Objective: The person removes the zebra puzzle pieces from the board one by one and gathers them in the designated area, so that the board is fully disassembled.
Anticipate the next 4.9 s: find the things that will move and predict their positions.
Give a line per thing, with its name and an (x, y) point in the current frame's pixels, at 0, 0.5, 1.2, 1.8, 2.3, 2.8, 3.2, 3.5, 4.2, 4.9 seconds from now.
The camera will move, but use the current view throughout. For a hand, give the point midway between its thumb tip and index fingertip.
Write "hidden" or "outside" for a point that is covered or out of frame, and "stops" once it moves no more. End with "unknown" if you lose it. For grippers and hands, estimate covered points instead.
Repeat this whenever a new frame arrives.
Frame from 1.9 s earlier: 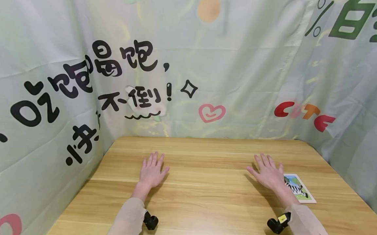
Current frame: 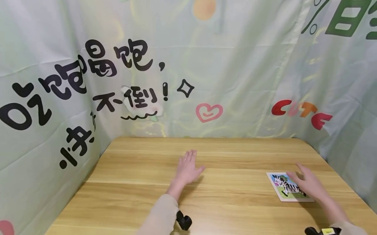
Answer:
square zebra puzzle board: (289, 187) (289, 187) (288, 188) (286, 188) (278, 186) (264, 181) (252, 180) (240, 180) (217, 185) (207, 189)
blue zebra-head puzzle piece: (276, 178) (276, 178) (276, 178) (275, 179) (267, 178) (254, 173) (242, 173) (231, 173) (208, 177) (198, 180)
zebra-mane and tree puzzle piece: (284, 178) (284, 178) (283, 179) (282, 179) (275, 178) (261, 173) (250, 173) (239, 173) (215, 177) (206, 180)
blue and green puzzle piece: (291, 179) (291, 179) (291, 179) (290, 180) (283, 179) (269, 174) (258, 173) (246, 174) (224, 178) (214, 181)
pink zebra-muzzle puzzle piece: (279, 185) (279, 185) (279, 185) (277, 185) (269, 184) (256, 179) (243, 179) (232, 179) (208, 183) (198, 187)
left hand: (203, 159) (244, 177) (280, 194) (286, 197) (280, 197) (264, 190) (249, 188) (236, 188) (210, 193) (199, 197)
right hand: (296, 168) (309, 183) (306, 187) (303, 188) (296, 188) (280, 184) (268, 184) (255, 185) (232, 191) (223, 197)

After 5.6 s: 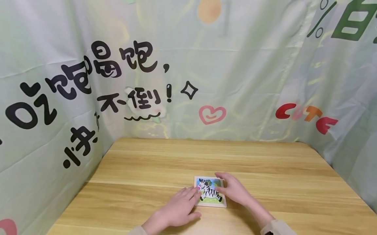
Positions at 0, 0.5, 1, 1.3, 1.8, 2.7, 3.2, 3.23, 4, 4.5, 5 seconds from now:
blue zebra-head puzzle piece: (201, 183) (201, 183) (201, 183) (201, 183) (201, 183) (201, 180) (201, 180) (201, 180) (208, 178) (234, 175) (243, 174)
left hand: (205, 204) (207, 213) unknown
right hand: (218, 182) (202, 183) (202, 186) (203, 186) (203, 185) (203, 184) (203, 181) (203, 180) (211, 178) (237, 174) (246, 172)

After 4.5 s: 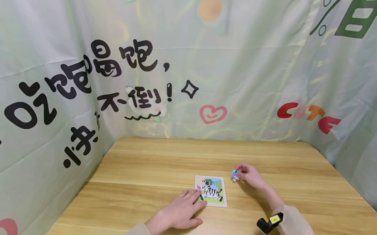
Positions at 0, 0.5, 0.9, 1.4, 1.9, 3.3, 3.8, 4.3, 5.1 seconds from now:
blue zebra-head puzzle piece: (235, 175) (244, 174) (242, 172) stops
right hand: (238, 174) (247, 172) (246, 171) (245, 170) (244, 169) (208, 185) (207, 185) (207, 186) (209, 181)

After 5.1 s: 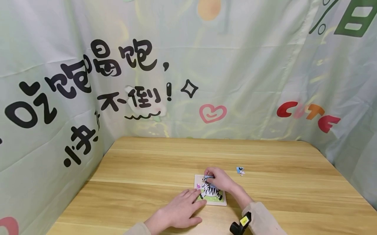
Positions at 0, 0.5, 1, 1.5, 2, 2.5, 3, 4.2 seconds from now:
zebra-mane and tree puzzle piece: (208, 179) (208, 179) (208, 178) (207, 177) (210, 176) (226, 173) (248, 171) (250, 171)
right hand: (209, 180) (209, 179) (209, 179) (209, 178) (211, 175) (229, 173) (251, 170) (255, 171)

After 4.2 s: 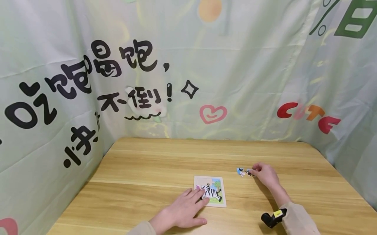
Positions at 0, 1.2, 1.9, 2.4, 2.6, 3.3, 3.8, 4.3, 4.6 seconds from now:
right hand: (256, 172) (224, 175) (221, 184) stops

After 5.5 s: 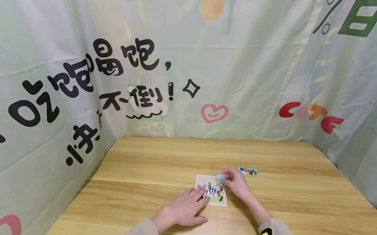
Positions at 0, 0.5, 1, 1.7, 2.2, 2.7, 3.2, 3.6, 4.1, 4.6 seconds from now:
blue and green puzzle piece: (220, 179) (247, 176) (271, 174) (265, 172) stops
right hand: (225, 179) (253, 176) (276, 172) (272, 173) (270, 170) (235, 171) (208, 184) (207, 190) stops

